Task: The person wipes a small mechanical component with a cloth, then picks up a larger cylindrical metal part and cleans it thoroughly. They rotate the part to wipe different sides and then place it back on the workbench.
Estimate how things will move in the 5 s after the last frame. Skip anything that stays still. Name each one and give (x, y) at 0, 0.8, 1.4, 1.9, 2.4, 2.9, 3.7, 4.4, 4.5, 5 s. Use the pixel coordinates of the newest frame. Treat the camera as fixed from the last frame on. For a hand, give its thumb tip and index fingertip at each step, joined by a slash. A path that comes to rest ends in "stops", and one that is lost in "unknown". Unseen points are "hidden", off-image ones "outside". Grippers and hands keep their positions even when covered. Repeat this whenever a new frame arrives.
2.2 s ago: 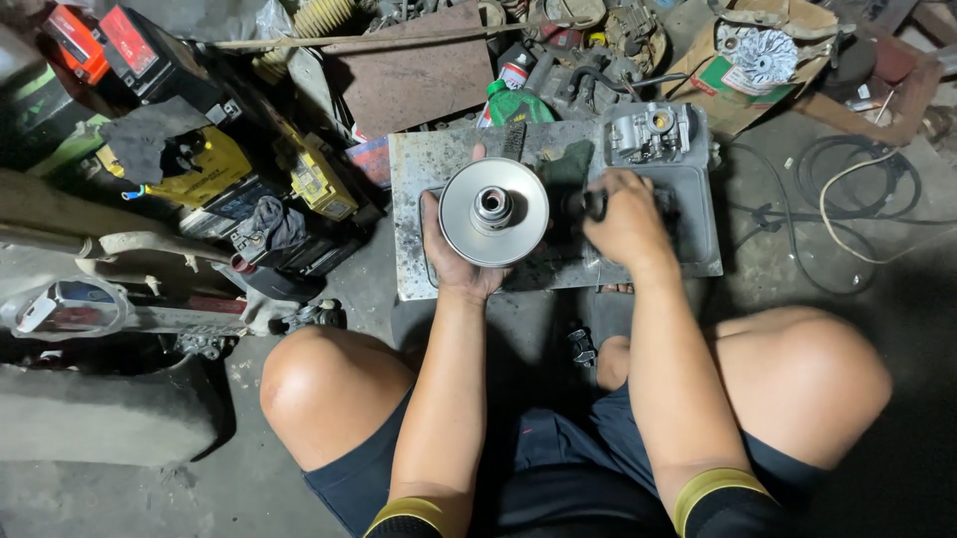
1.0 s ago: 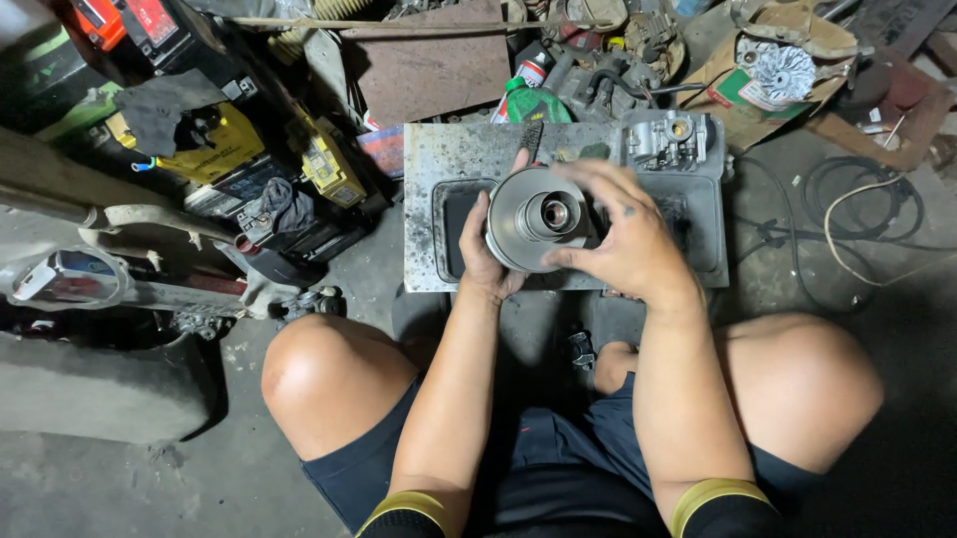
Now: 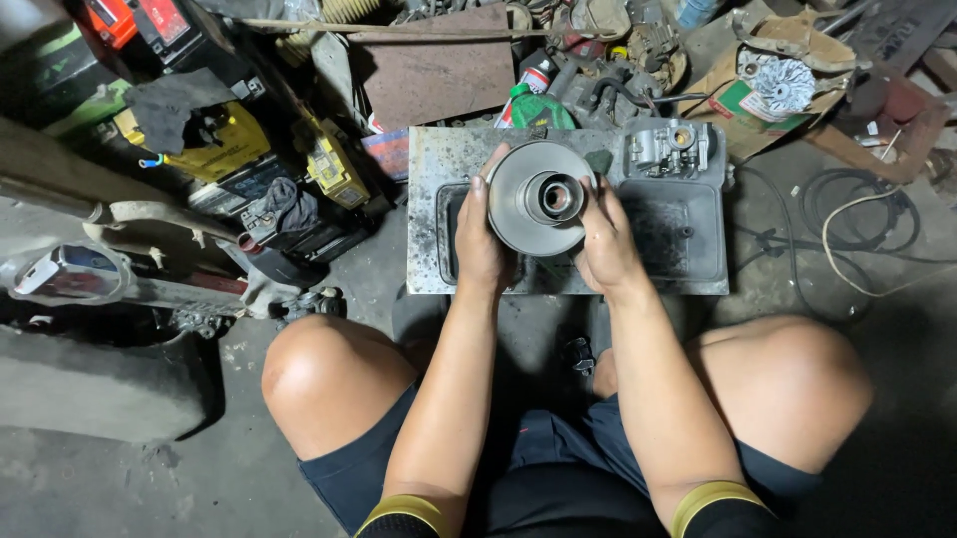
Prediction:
round metal pulley assembly: (541, 199) (534, 200) (540, 199) (547, 189) (547, 186) (550, 186) (539, 190) (519, 228) (517, 227) (534, 226)
cylindrical metal sleeve: (555, 199) (545, 206) (549, 205) (547, 207) (546, 212) (551, 212) (518, 200) hidden hidden hidden
left hand: (483, 180)/(507, 146) (510, 193)/(491, 152) (518, 188)/(502, 148) (521, 176)/(520, 182) (527, 178)/(522, 187) (529, 179)/(525, 190) (526, 194)/(520, 177) (502, 183)/(513, 209) (497, 190)/(496, 220) (499, 183)/(506, 213)
right hand: (588, 180)/(569, 177) (569, 176)/(561, 170) (569, 174)/(565, 171) (565, 183)/(580, 152) (561, 185)/(580, 157) (565, 183)/(581, 160) (526, 216)/(552, 186) (490, 294)/(532, 157) (490, 295)/(532, 156) (535, 258)/(550, 167)

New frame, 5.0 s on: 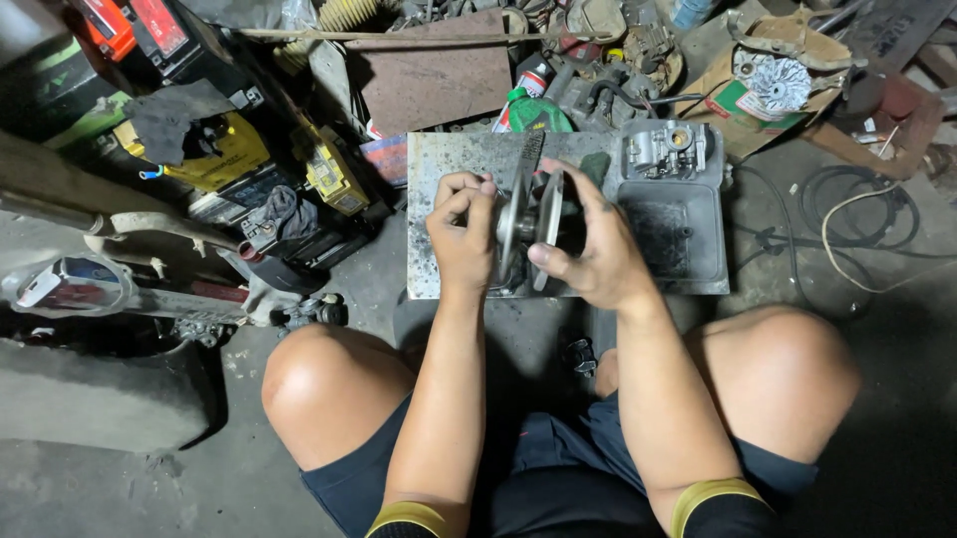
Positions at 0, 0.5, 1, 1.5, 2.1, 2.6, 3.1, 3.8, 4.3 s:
round metal pulley assembly: (528, 227) (527, 233) (520, 234) (519, 233) (573, 173) (512, 196) (542, 231) (548, 238) (547, 240)
left hand: (492, 185)/(500, 214) (489, 189)/(498, 226) (503, 183)/(504, 231) (476, 188)/(485, 237) (499, 217)/(497, 149) (439, 184)/(477, 166) (520, 207)/(537, 173) (532, 210)/(540, 180) (518, 205)/(543, 176)
right hand: (529, 259)/(543, 167) (516, 311)/(540, 162) (505, 309)/(523, 168) (505, 295)/(530, 170) (539, 205)/(637, 136) (543, 204)/(527, 171) (551, 215)/(571, 171) (576, 227)/(571, 198) (573, 206)/(580, 159)

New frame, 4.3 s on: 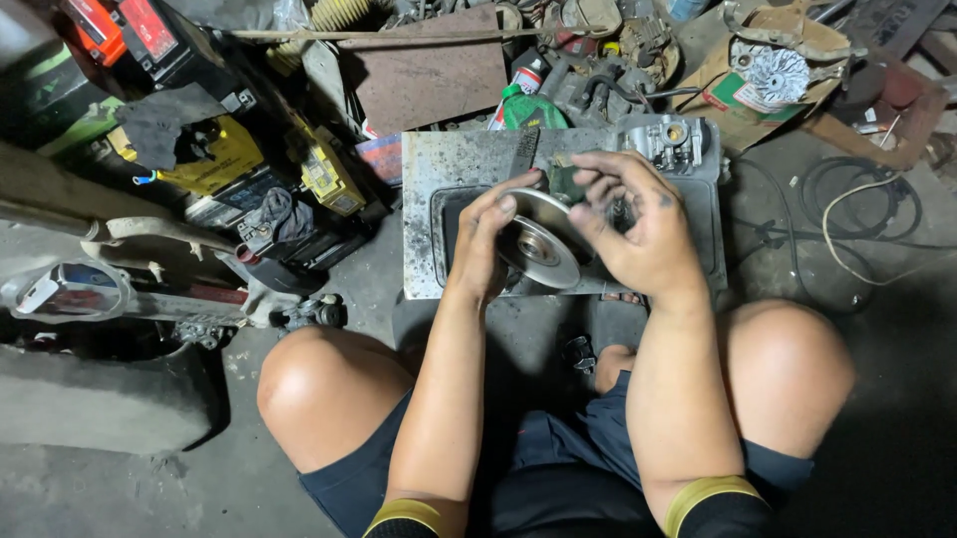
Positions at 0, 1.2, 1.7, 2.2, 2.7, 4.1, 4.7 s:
left hand: (512, 205)/(536, 175) (523, 266)/(525, 181) (541, 263)/(534, 175) (541, 280)/(522, 160) (541, 269)/(537, 169) (542, 281)/(527, 165) (545, 255)/(535, 168)
right hand: (566, 205)/(572, 157) (542, 303)/(546, 167) (531, 295)/(544, 170) (533, 295)/(553, 166) (528, 291)/(540, 168) (541, 296)/(559, 169) (525, 298)/(544, 168)

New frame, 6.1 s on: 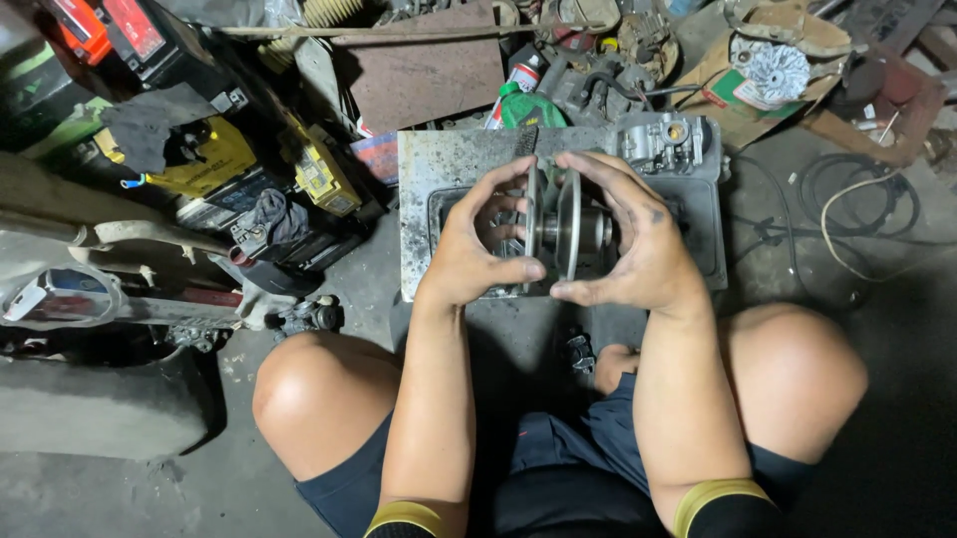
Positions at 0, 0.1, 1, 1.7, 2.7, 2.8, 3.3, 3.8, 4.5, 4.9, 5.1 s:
round metal pulley assembly: (552, 226) (553, 224) (554, 221) (546, 223) (543, 229) (542, 231) (553, 226) (534, 232) (548, 233) (616, 211) (657, 174)
cylindrical metal sleeve: (592, 229) (596, 225) (595, 223) (591, 228) (576, 230) (574, 233) (591, 228) (555, 233) (570, 225) (640, 201) (686, 167)
left hand: (552, 278)/(529, 164) (546, 288)/(533, 161) (536, 281)/(539, 165) (536, 259)/(523, 165) (503, 232)/(537, 190) (510, 224)/(545, 195) (533, 235)/(546, 169) (474, 214)/(525, 201) (485, 184)/(547, 204) (566, 176)/(569, 174) (608, 138)/(600, 133)
right hand: (543, 298)/(563, 160) (543, 293)/(566, 154) (542, 294)/(564, 155) (540, 290)/(560, 159) (532, 298)/(547, 165) (530, 296)/(548, 169) (553, 290)/(565, 167) (570, 272)/(572, 202) (560, 256)/(561, 210) (624, 226)/(628, 186) (664, 185)/(680, 147)

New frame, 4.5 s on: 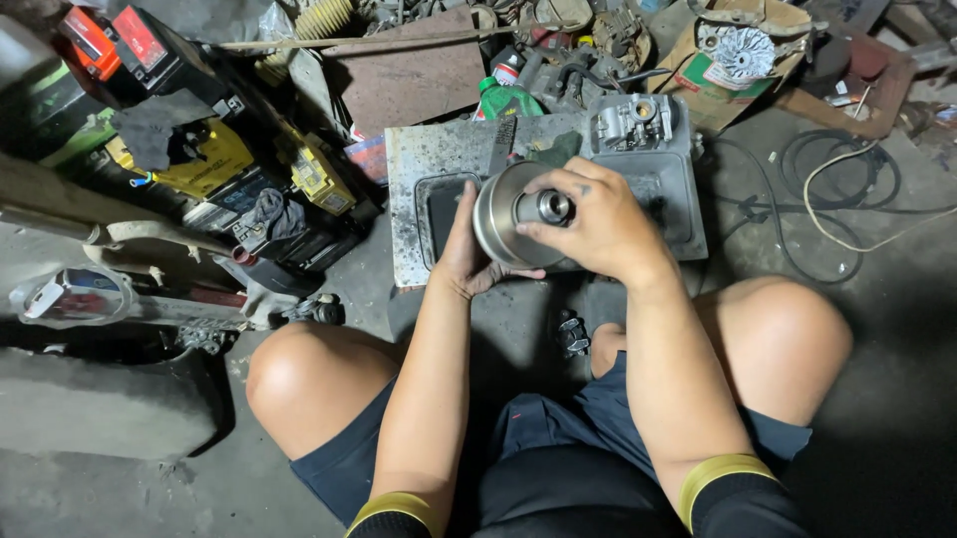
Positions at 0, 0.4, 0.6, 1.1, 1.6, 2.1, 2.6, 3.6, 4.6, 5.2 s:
round metal pulley assembly: (522, 218) (581, 192) (619, 157) (691, 153) (708, 151) (726, 136) (731, 141) (629, 136) (642, 130) (634, 131)
cylindrical metal sleeve: (541, 209) (601, 181) (642, 150) (715, 155) (728, 160) hidden hidden hidden hidden hidden
silver carburetor with black cap: (631, 123) (631, 123) (635, 127) (643, 134) (649, 140) (651, 144) (661, 118) (559, 108) (554, 120) (559, 153)
left hand: (462, 177)/(524, 196) (537, 165)/(542, 167) (576, 132)/(570, 130) (622, 152)/(632, 118) (632, 154)/(638, 115) (649, 172)/(644, 129) (662, 122)/(644, 109) (544, 115)/(531, 104) (540, 122)/(524, 111) (535, 128)/(549, 137)
right hand: (530, 234)/(528, 191) (588, 205)/(589, 168) (624, 167)/(635, 131) (702, 158)/(717, 139) (729, 152)/(739, 142) (753, 138)/(751, 144) (753, 152)/(760, 154) (642, 132)/(647, 118) (638, 125)/(644, 120) (652, 122)/(644, 116)

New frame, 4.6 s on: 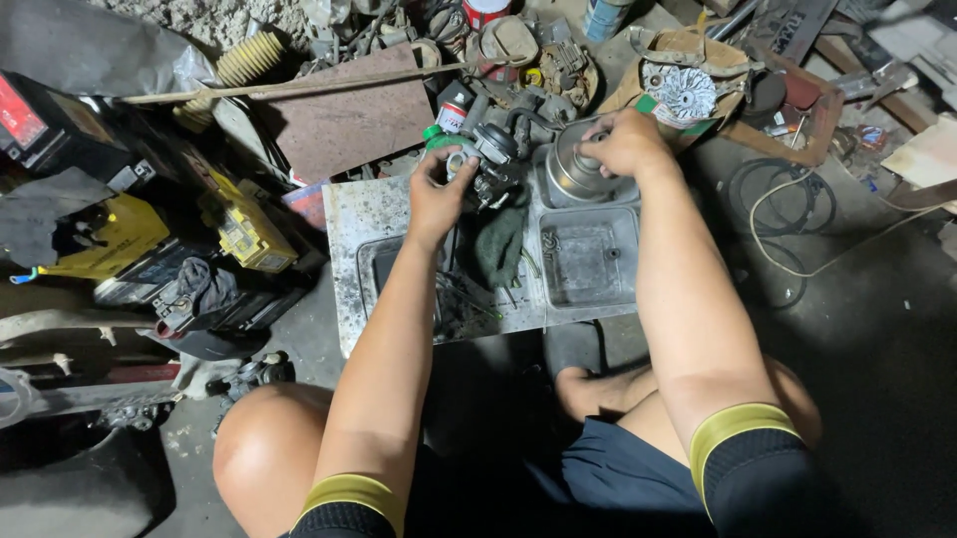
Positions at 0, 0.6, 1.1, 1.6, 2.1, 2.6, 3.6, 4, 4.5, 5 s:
silver carburetor with black cap: (489, 160) (500, 190) (544, 177) (551, 181) (530, 179) (434, 165) (412, 233) (434, 344) (448, 391) (451, 370)
left hand: (476, 160)/(459, 147) (473, 163)/(490, 169) (524, 152)/(531, 164) (524, 159)/(529, 166) (503, 160)/(516, 169) (406, 143)/(423, 151) (359, 196)/(388, 194) (409, 283)/(430, 292) (464, 373)/(461, 361) (466, 368)/(450, 359)
right hand: (580, 152)/(586, 145) (594, 148)/(586, 140) (633, 127)/(599, 138) (601, 158)/(597, 150) (603, 165)/(603, 165) (605, 166)/(607, 160) (395, 232)/(424, 175) (438, 349)/(443, 296) (452, 367)/(459, 375) (473, 350)/(481, 347)

